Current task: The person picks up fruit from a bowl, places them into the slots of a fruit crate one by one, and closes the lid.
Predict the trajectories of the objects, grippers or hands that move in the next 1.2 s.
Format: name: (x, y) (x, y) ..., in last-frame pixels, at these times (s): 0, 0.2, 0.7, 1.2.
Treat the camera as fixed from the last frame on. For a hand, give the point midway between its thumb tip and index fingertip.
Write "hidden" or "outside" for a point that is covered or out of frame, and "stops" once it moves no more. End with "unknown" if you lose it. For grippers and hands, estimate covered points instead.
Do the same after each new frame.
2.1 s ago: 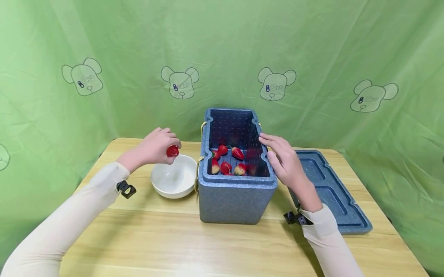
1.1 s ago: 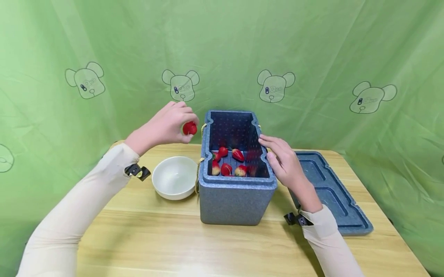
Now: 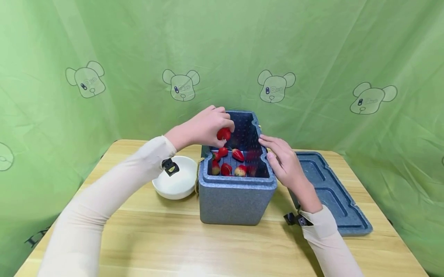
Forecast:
red strawberry: (224, 134) (224, 138) (226, 160) (226, 160)
left hand: (237, 137) (238, 140) (237, 141) (244, 125)

